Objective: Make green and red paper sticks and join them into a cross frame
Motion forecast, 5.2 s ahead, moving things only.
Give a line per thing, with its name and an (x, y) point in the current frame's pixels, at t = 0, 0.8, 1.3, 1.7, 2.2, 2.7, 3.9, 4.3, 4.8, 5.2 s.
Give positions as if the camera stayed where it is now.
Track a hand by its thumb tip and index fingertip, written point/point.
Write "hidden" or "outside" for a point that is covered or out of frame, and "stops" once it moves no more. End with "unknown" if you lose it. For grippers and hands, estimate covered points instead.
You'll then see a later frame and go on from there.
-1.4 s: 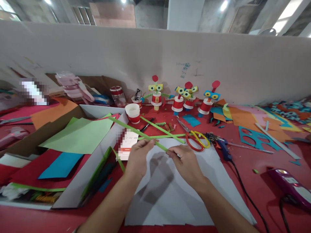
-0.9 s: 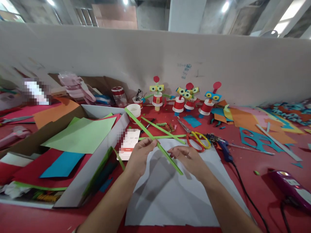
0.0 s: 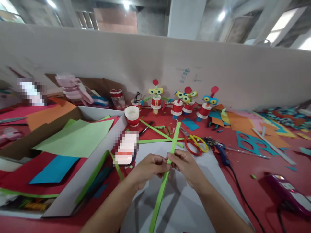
green paper stick: (166, 176) (168, 169) (164, 154) (150, 135) (137, 138) (158, 187) (165, 164) (164, 163) (162, 166) (162, 166)
blue hot glue gun: (221, 151) (221, 151) (221, 151) (221, 151) (221, 151) (221, 151) (218, 153) (191, 168) (189, 167) (186, 168)
left hand: (174, 166)/(169, 171) (173, 159)/(173, 165) (169, 156)/(164, 156) (166, 153)/(163, 151) (151, 142)/(146, 141) (170, 173)/(169, 170) (158, 163)/(158, 167) (158, 164)/(157, 166) (157, 167)/(158, 168) (155, 168)/(157, 169)
right hand: (167, 152)/(170, 162) (169, 153)/(166, 158) (170, 148)/(166, 158) (164, 161)/(163, 161) (172, 154)/(171, 160) (184, 146)/(177, 141) (212, 157)/(216, 154) (189, 176)/(188, 175) (186, 175)/(186, 172) (183, 176)/(184, 173)

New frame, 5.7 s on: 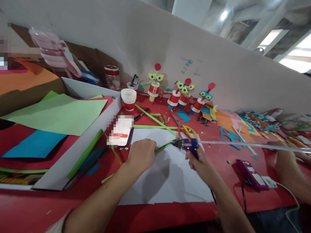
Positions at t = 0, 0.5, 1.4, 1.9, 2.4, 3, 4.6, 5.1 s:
green paper stick: (157, 151) (159, 134) (159, 134) (162, 137) (204, 125) (139, 126) (165, 118) (166, 120)
blue hot glue gun: (190, 146) (209, 139) (210, 143) stops
bent green paper offcut: (93, 142) (93, 142) (93, 142) (93, 142) (93, 142) (93, 142) (117, 166) hidden
left hand: (150, 150)/(152, 151) (153, 135)/(157, 136) (158, 135)/(158, 137) (162, 138)/(161, 141) (159, 137)/(159, 140) (149, 122)/(144, 125) (98, 151)/(113, 151) unknown
right hand: (186, 151)/(188, 152) (203, 134)/(207, 140) (177, 127)/(174, 129) (188, 124)/(182, 126) (209, 119)/(209, 126) (188, 125)/(187, 128) (176, 133)/(172, 131) (174, 137)/(169, 128)

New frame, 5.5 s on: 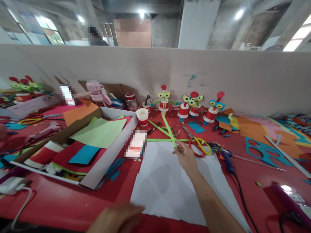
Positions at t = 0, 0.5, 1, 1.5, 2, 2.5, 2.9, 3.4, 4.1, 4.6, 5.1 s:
green paper stick: (170, 132) (169, 140) (169, 140) (170, 140) (164, 135) (168, 141) (163, 133) stops
blue hot glue gun: (226, 157) (226, 157) (225, 155) (222, 142) stops
light green paper sheet: (100, 132) (100, 132) (100, 132) (100, 132) (100, 132) (100, 132) (100, 132) (100, 132) (100, 132) (97, 130) (93, 132)
red paper sheet: (68, 155) (68, 155) (68, 155) (68, 155) (68, 155) (68, 155) (68, 155) (68, 155) (68, 155) (99, 159) (104, 117)
left hand: (155, 188)/(155, 189) (174, 145)/(170, 151) (173, 144)/(170, 144) (170, 147)/(171, 145) (162, 144)/(162, 141) (169, 150)/(174, 148) (182, 160)/(181, 150) (175, 152)/(178, 143) (94, 149)/(98, 148) (114, 139)/(122, 126) (114, 133)/(118, 128)
right hand: (176, 148)/(173, 143) (171, 152)/(170, 153) (227, 162)/(230, 160) (222, 145)/(225, 145) (180, 151)/(177, 149) (198, 146)/(198, 143) (204, 148)/(200, 144) (182, 149)/(176, 142) (181, 146)/(179, 142) stops

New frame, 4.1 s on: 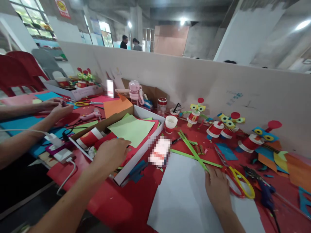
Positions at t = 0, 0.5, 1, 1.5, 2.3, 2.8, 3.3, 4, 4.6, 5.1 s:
light green paper sheet: (132, 129) (129, 126) (126, 127) (114, 127) (119, 128) hidden hidden (124, 138) (121, 129) (136, 99)
red paper sheet: (132, 153) (127, 156) (140, 118) (143, 119) (130, 116) hidden hidden (133, 146) stops
bright green paper sheet: (126, 116) (126, 116) (126, 116) (126, 116) (146, 123) (122, 138) (121, 130) (120, 115) stops
left hand: (128, 147)/(129, 146) (142, 139)/(150, 128) (143, 134)/(146, 130) (134, 126)/(138, 118) (143, 130)/(144, 129) (125, 122)/(129, 118) unknown

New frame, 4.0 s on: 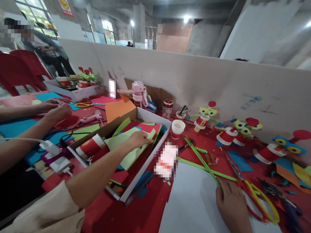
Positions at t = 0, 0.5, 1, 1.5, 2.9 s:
light green paper sheet: (127, 146) (123, 136) (141, 104) (197, 218) outside
left hand: (152, 140)/(143, 142) (144, 140)/(146, 139) (133, 120)/(139, 117) outside outside
right hand: (220, 185)/(217, 177) (220, 185)/(217, 178) (221, 186)/(217, 177) (223, 187)/(218, 178) outside

